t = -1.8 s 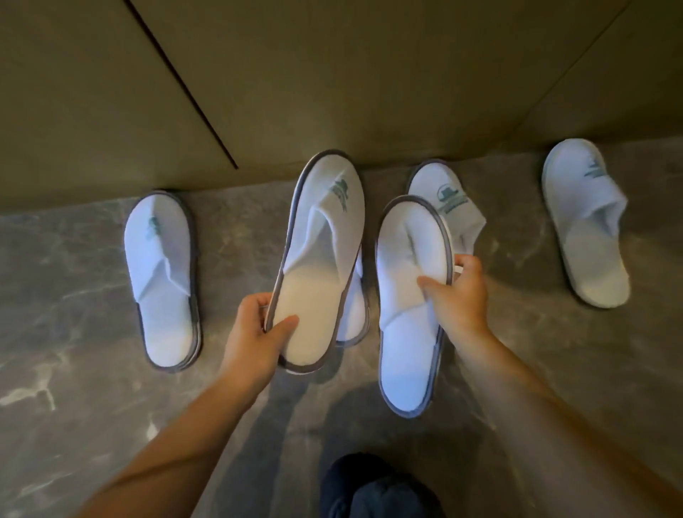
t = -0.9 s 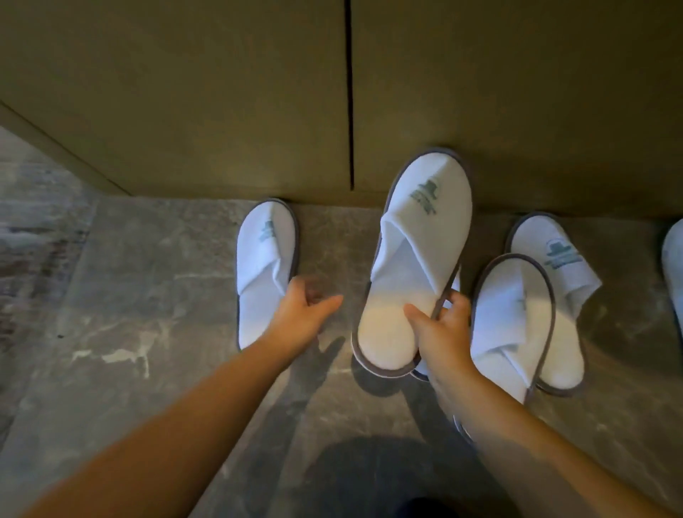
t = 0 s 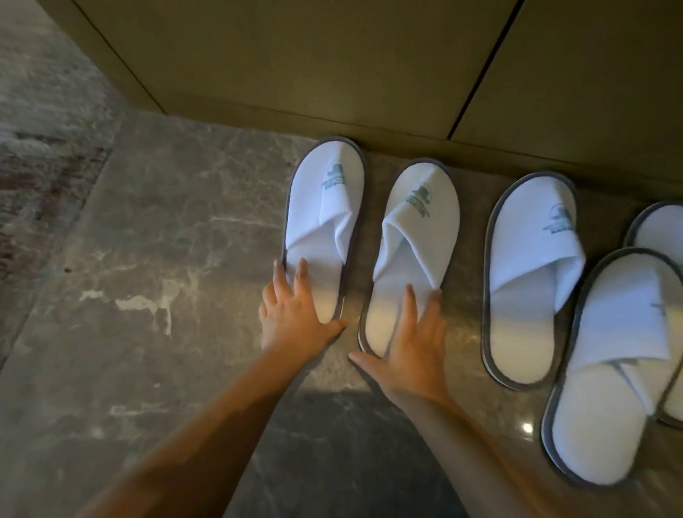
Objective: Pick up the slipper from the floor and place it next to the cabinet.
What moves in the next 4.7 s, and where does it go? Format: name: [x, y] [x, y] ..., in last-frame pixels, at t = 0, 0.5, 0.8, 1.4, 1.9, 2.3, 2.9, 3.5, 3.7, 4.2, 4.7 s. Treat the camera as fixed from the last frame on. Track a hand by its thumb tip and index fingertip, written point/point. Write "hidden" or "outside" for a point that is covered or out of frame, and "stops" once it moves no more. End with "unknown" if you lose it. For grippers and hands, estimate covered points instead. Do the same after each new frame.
white slipper with gray trim and creased upper: [617, 363] [617, 363] [617, 363] [617, 363] [617, 363] [617, 363] [617, 363] [617, 363] [617, 363] [618, 361] outside
white slipper with gray trim: [660, 233] [660, 233] [660, 233] [660, 233] [660, 233] [660, 233] [660, 233] [660, 233] [660, 233] outside outside
left hand: [349, 315]/[300, 253] [321, 310]/[278, 254] [320, 311]/[277, 254] [411, 359]/[390, 276] [413, 360]/[409, 286] [414, 360]/[410, 285] [440, 365]/[431, 278] [549, 416]/[544, 324] [609, 431]/[589, 341] [617, 436]/[554, 355] [661, 383]/[641, 363]
right hand: [342, 346]/[406, 280] [363, 339]/[406, 283] [355, 334]/[399, 281] [461, 342]/[507, 304] [459, 348]/[510, 303] [456, 346]/[504, 301] [486, 345]/[535, 304] outside outside outside outside

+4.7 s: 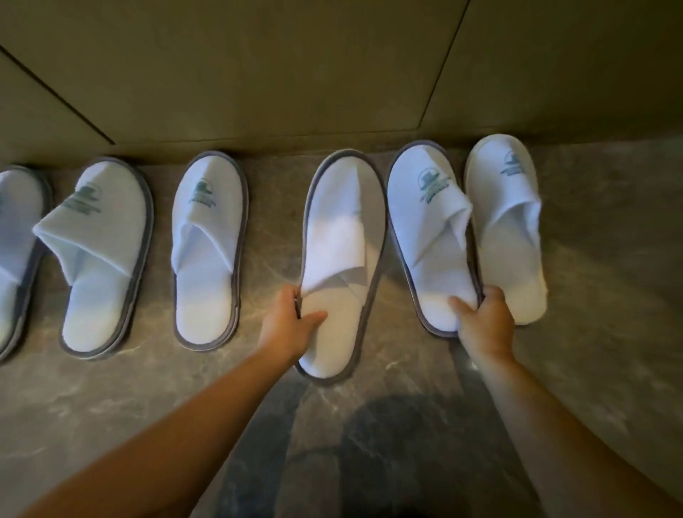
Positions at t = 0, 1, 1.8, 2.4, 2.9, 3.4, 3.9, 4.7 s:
white slipper with gray trim and creased upper: [340, 265] [323, 251] [335, 249] [335, 246] [334, 246] [326, 243] [328, 233] [328, 233]
left hand: [324, 306]/[306, 294] [241, 330]/[194, 272] [254, 325]/[212, 275] [239, 333]/[192, 289] [246, 327]/[199, 285] [248, 328]/[199, 284] [252, 327]/[200, 280] unknown
right hand: [449, 294]/[472, 285] [328, 283]/[352, 256] [305, 328]/[340, 273] [305, 325]/[339, 269] [305, 323]/[338, 269] [293, 319]/[327, 267] [293, 315]/[333, 264] unknown

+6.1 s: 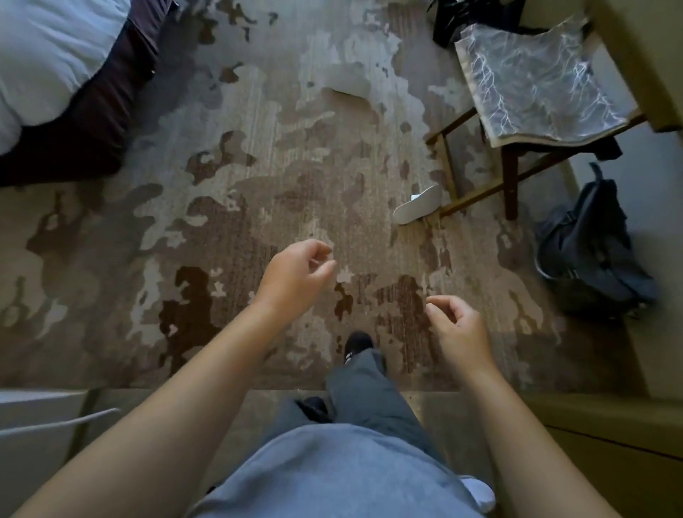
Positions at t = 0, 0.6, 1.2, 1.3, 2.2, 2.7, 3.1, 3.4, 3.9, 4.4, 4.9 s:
white slipper with gray trim: [347, 81] [347, 81] [347, 81] [347, 81] [347, 81] [347, 84] [388, 114] [402, 149] [407, 166] [450, 125] [501, 65]
white slipper with white trim: [417, 205] [417, 205] [417, 205] [417, 205] [417, 205] [417, 205] [417, 205] [424, 198] [418, 208] [446, 174] [476, 139]
left hand: [333, 254]/[331, 244] [307, 60]/[306, 63] outside outside [352, 92]/[354, 83] [355, 87]/[356, 85] [390, 115]/[390, 114] [405, 151]/[408, 151] [410, 171]/[410, 165] [453, 134]/[454, 126] [513, 85]/[518, 75]
right hand: [425, 303]/[419, 296] [388, 23]/[385, 24] outside outside [362, 117]/[369, 117] [365, 115]/[370, 114] [392, 137]/[398, 137] [412, 186]/[423, 191] [417, 206]/[416, 210] [440, 168]/[438, 169] [462, 121]/[458, 123]

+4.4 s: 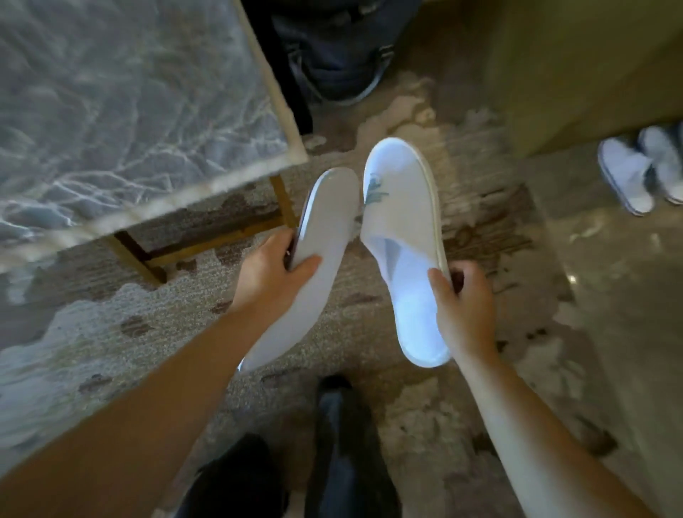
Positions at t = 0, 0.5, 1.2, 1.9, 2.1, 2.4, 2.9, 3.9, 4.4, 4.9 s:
white slipper with gray trim: [304, 267] hidden hidden hidden hidden outside outside outside outside outside
white slipper with white trim: [406, 251] outside outside outside outside outside outside outside stops
left hand: [317, 253]/[301, 257] outside unknown
right hand: [430, 267]/[437, 271] outside unknown

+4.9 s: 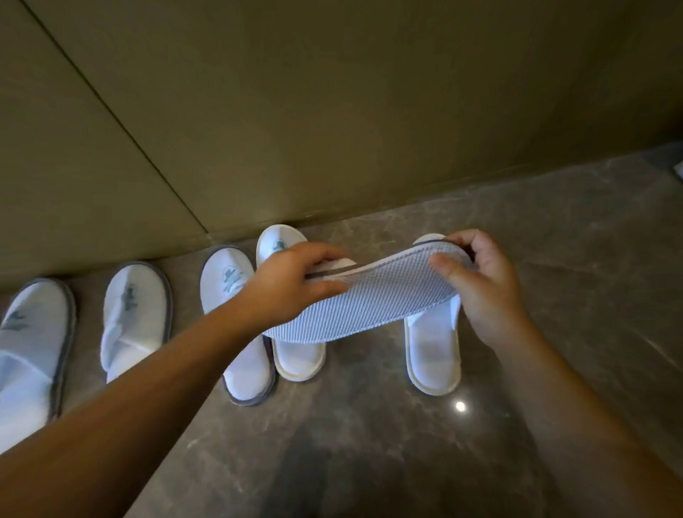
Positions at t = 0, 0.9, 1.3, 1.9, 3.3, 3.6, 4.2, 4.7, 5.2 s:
white slipper with gray trim: [237, 320] [237, 320] [237, 320] [237, 320] [331, 298] [312, 302] stops
white slipper with gray trim: [363, 294] [264, 261] [304, 274] [211, 274] [236, 318] [247, 320] stops
left hand: [346, 278]/[349, 250] [265, 257]/[199, 222] [310, 294]/[294, 271] [216, 330]/[194, 285] [226, 360]/[212, 326] [232, 363]/[225, 330] [163, 393]/[105, 361] [174, 393]/[122, 355] [172, 393]/[119, 354]
right hand: [424, 254]/[439, 248] [302, 292]/[313, 283] [319, 343]/[333, 328] [241, 348]/[257, 296] [320, 356]/[346, 318] [255, 358]/[269, 344] [243, 360]/[283, 323] [232, 385]/[271, 327] [237, 386]/[273, 327]

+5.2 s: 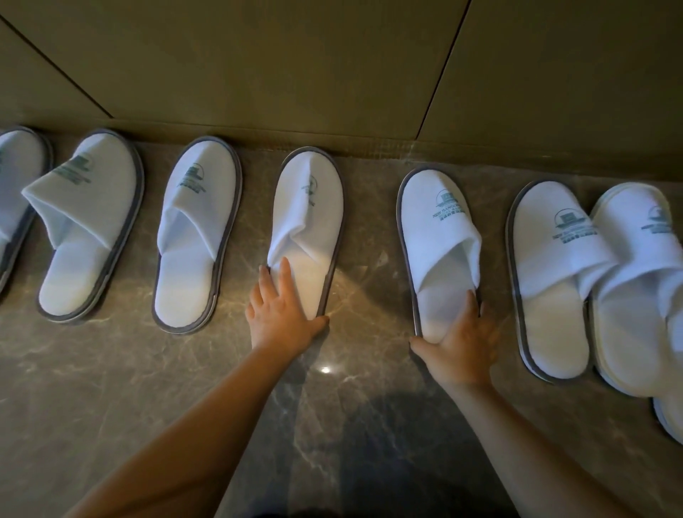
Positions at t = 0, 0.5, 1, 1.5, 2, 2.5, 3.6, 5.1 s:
white slipper with gray trim: [554, 278] [554, 278] [575, 280] [483, 295] [430, 271] [421, 259] [415, 251] [427, 254]
white slipper with gray trim: [441, 265] [624, 287] outside [601, 269] [542, 277] [538, 277] [538, 277] [522, 265]
left hand: [330, 316]/[286, 254] [485, 325]/[456, 267] [533, 291]/[512, 265] [428, 282]/[425, 286] [397, 279]/[391, 282] [334, 309]/[318, 264] [330, 323]/[292, 262] [425, 355]/[421, 282]
right hand: [406, 336]/[464, 285] [541, 368]/[639, 331] [616, 380]/outside [537, 366]/[615, 322] [477, 330]/[525, 291] [383, 337]/[428, 289] [380, 327]/[424, 280] [476, 339]/[531, 302]

